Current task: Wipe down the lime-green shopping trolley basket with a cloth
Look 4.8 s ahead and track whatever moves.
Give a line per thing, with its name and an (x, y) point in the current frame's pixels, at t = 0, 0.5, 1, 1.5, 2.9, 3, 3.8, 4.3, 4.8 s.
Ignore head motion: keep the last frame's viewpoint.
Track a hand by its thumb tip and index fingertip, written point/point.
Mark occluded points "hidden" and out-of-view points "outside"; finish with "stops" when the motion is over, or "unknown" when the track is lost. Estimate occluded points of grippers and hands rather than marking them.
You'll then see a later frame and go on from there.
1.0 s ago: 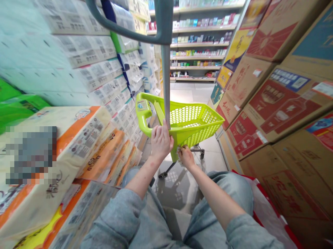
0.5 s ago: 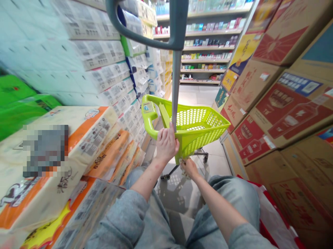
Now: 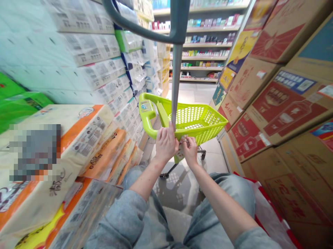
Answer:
lime-green shopping trolley: (185, 126) (185, 126) (185, 124) (184, 124) (184, 123) (184, 123) (183, 121) stops
small whitish wiping cloth: (183, 143) (181, 130) (182, 129) (183, 131) (186, 138) (186, 139) (185, 139) (181, 153) (183, 146)
left hand: (175, 139)/(171, 122) (174, 140)/(172, 122) (173, 139)/(171, 122) (170, 137)/(172, 122) (176, 133)/(173, 129) (176, 132)/(174, 129) (178, 129)/(176, 126) (181, 130)/(179, 126) (181, 131)/(180, 127)
right hand: (186, 141)/(183, 139) (186, 130)/(181, 129) (186, 128)/(182, 131) (186, 126)/(185, 132) (176, 143)/(184, 134) (176, 144)/(184, 136) (179, 141)/(181, 142) (181, 150)/(182, 153) unknown

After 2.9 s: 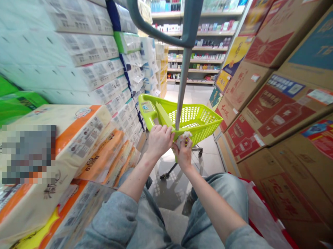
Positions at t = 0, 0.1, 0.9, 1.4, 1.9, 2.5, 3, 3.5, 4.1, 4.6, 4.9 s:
small whitish wiping cloth: (184, 139) (184, 140) (183, 140) (179, 154) (181, 147) (185, 137) (180, 134) (183, 134) (182, 134) (179, 136) (177, 137)
left hand: (174, 134)/(171, 130) (174, 133)/(172, 130) (176, 130)/(174, 127) (179, 131)/(177, 127) (179, 132)/(178, 129) (179, 133)/(177, 129) (176, 134)/(175, 131) (174, 134)/(174, 130) (173, 134)/(171, 133) (174, 129)/(168, 135) (173, 127)/(168, 134)
right hand: (174, 144)/(182, 135) (174, 145)/(182, 137) (177, 142)/(178, 143) (179, 151)/(180, 154) unknown

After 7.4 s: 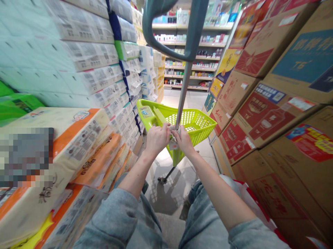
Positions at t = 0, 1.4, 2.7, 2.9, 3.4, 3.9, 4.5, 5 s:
small whitish wiping cloth: (173, 138) (178, 142) (177, 132) (177, 132) (184, 132) (188, 133) (196, 137) (185, 139)
left hand: (169, 129)/(168, 127) (170, 131)/(171, 128) (172, 131)/(172, 127) (167, 131)/(169, 132) (169, 131)/(169, 140) (172, 133)/(172, 141) stops
right hand: (173, 131)/(173, 129) (181, 133)/(178, 130) (175, 128)/(178, 127) (176, 128)/(179, 130) (188, 129)/(186, 130) (197, 129)/(188, 128) (191, 144)/(198, 134) (186, 146)/(186, 136)

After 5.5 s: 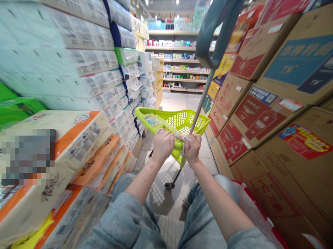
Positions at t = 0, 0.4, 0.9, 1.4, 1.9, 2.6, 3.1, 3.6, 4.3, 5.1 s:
lime-green shopping trolley: (174, 129) (174, 130) (174, 129) (174, 128) (173, 128) (172, 129) (169, 129) stops
left hand: (173, 135)/(173, 143) (175, 136)/(174, 143) (173, 137)/(174, 140) (169, 133)/(172, 131) (170, 134)/(172, 132) (166, 128)/(167, 124) (168, 129)/(167, 124) (169, 134)/(167, 134) (172, 144)/(171, 146) (166, 133)/(163, 126)
right hand: (187, 140)/(181, 139) (183, 138)/(180, 143) (187, 137)/(184, 144) (190, 139)/(185, 143) (177, 135)/(179, 140) (185, 137)/(187, 144) (184, 135)/(186, 137) (181, 131)/(184, 137) (187, 128)/(188, 133) (186, 126)/(187, 130)

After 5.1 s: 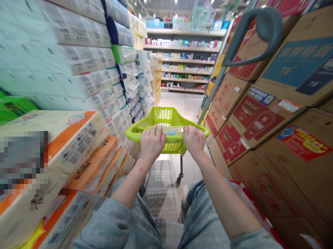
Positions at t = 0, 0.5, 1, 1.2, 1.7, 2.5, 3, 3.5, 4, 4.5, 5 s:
small whitish wiping cloth: (184, 137) (185, 140) (181, 126) (183, 134) (180, 127) (175, 129) (172, 130) (171, 129) (171, 130) (169, 131) (167, 126)
left hand: (165, 134)/(162, 127) (166, 136)/(163, 128) (166, 134)/(164, 127) (168, 134)/(166, 126) (172, 135)/(168, 127) (174, 135)/(168, 127) (173, 136)/(168, 126) (171, 136)/(167, 128) (160, 132)/(157, 138) stops
right hand: (186, 127)/(187, 132) (187, 129)/(188, 134) (180, 128)/(184, 125) (182, 126)/(183, 130) (181, 126)/(183, 126) (174, 124)/(176, 128) (172, 124)/(174, 129) (171, 125)/(173, 129) (172, 124)/(175, 128) (170, 128)/(171, 127) (169, 128)/(167, 125)

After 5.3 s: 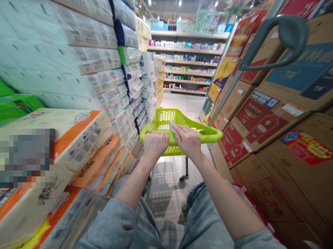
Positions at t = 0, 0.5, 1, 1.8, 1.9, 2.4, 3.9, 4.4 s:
small whitish wiping cloth: (172, 124) (173, 130) (169, 127) (172, 131) (171, 130) (199, 132) (185, 132) (179, 131)
left hand: (166, 133)/(162, 140) (163, 132)/(159, 138) (167, 133)/(162, 139) (166, 132)/(161, 139) (167, 132)/(163, 139) (168, 133)/(162, 141) (177, 135)/(173, 142) (168, 131)/(169, 136)
right hand: (176, 133)/(172, 126) (176, 139)/(173, 131) (172, 133)/(169, 129) (173, 137)/(171, 131) (172, 139)/(170, 131) (204, 137)/(200, 130) (189, 139)/(184, 131) (184, 141)/(180, 132)

